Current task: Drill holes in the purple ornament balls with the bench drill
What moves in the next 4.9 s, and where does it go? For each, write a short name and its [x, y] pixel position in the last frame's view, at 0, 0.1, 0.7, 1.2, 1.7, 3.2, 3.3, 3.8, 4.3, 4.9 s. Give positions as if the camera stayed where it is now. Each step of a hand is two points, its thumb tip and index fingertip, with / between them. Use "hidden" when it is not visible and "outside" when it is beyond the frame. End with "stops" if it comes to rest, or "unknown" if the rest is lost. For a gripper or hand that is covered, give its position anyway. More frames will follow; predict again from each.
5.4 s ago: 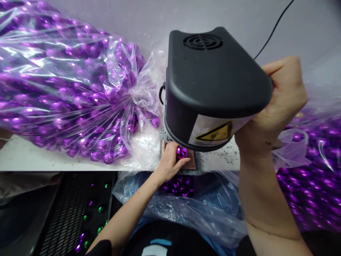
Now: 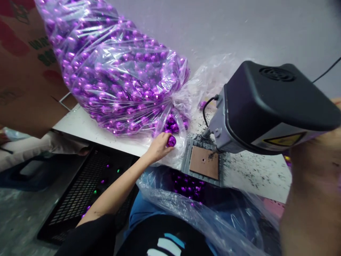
purple ornament ball: [171, 142] [166, 135] [197, 157] [203, 152] [209, 158] stops
drill feed lever with red knob: hidden hidden [337, 112] [330, 117] [331, 117] [309, 180] [296, 183] [286, 184] [280, 187] [300, 159]
left hand: [173, 146]/[172, 136] [173, 141]/[169, 130] [200, 155]/[200, 149] [206, 154]/[203, 145] [211, 164]/[211, 152] [212, 162]/[210, 153] stops

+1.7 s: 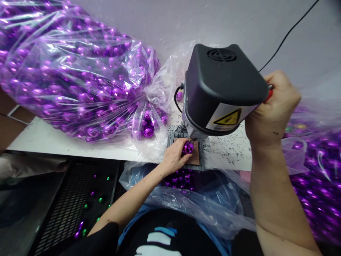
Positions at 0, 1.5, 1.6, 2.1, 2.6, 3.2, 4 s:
drill feed lever with red knob: [269, 93] [258, 152] [250, 157] [244, 159] [242, 162] [254, 135] [272, 93]
left hand: [191, 154]/[189, 142] [192, 151]/[189, 143] [193, 151]/[189, 142] [192, 151]/[189, 142] [192, 151]/[189, 143] [193, 151]/[189, 142] [163, 146]/[163, 143]
right hand: [250, 81]/[251, 94] [240, 141]/[241, 142] [235, 146]/[235, 147] [231, 149]/[227, 150] [225, 152]/[226, 151] unknown

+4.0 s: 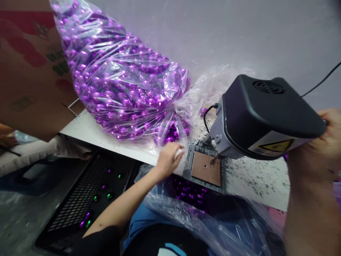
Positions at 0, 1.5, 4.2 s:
drill feed lever with red knob: [324, 126] [322, 127] [329, 155]
left hand: [185, 156]/[186, 154] [214, 169]/[211, 158] [214, 169]/[212, 158]
right hand: [295, 117]/[293, 123] [309, 107]/[298, 125] [322, 140]/[297, 144]

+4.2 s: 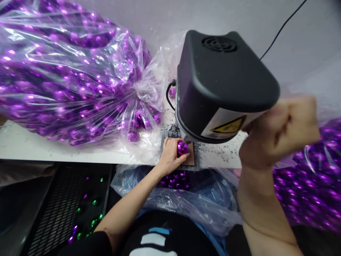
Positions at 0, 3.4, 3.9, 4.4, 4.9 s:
drill feed lever with red knob: [277, 124] hidden hidden hidden [273, 93]
large knotted clear bag of purple balls: [75, 78] [53, 73] [42, 81] [57, 77] [57, 77]
left hand: [188, 152]/[185, 142] [91, 119]/[77, 114] [142, 146]/[150, 142] [148, 149]/[153, 141] [143, 146]/[143, 132]

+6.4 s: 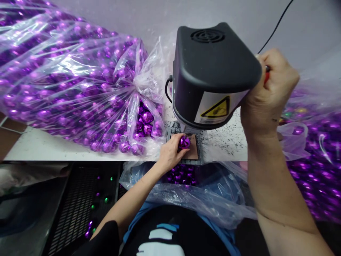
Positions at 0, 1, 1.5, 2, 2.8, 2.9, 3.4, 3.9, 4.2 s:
drill feed lever with red knob: [266, 75] hidden hidden [238, 152] [265, 108] [274, 87] hidden hidden hidden
left hand: [187, 148]/[184, 136] [190, 147]/[187, 138] [190, 147]/[187, 137] [191, 148]/[187, 138] [190, 146]/[185, 137] [190, 146]/[184, 137] [184, 186]/[182, 166] [160, 157]/[166, 150] [156, 156]/[160, 149]

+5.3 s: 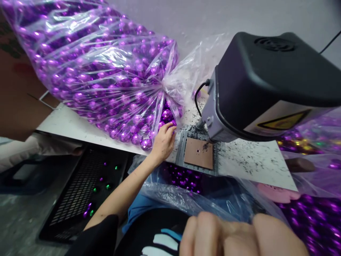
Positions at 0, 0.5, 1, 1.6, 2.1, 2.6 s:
purple ornament ball: hidden hidden [195, 145] [189, 161] [191, 149] [200, 148]
left hand: [175, 132]/[177, 127] [174, 120]/[176, 107] [187, 143]/[188, 141] [188, 159]/[191, 154] [195, 146]/[192, 144] [205, 152]/[202, 141]

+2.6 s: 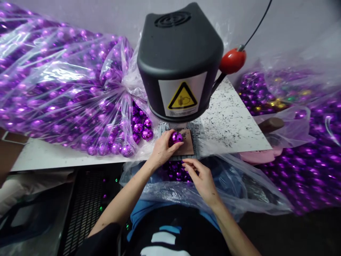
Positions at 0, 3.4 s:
drill feed lever with red knob: [233, 61] [264, 67]
right hand: [186, 165]/[182, 161] [226, 57]/[228, 76]

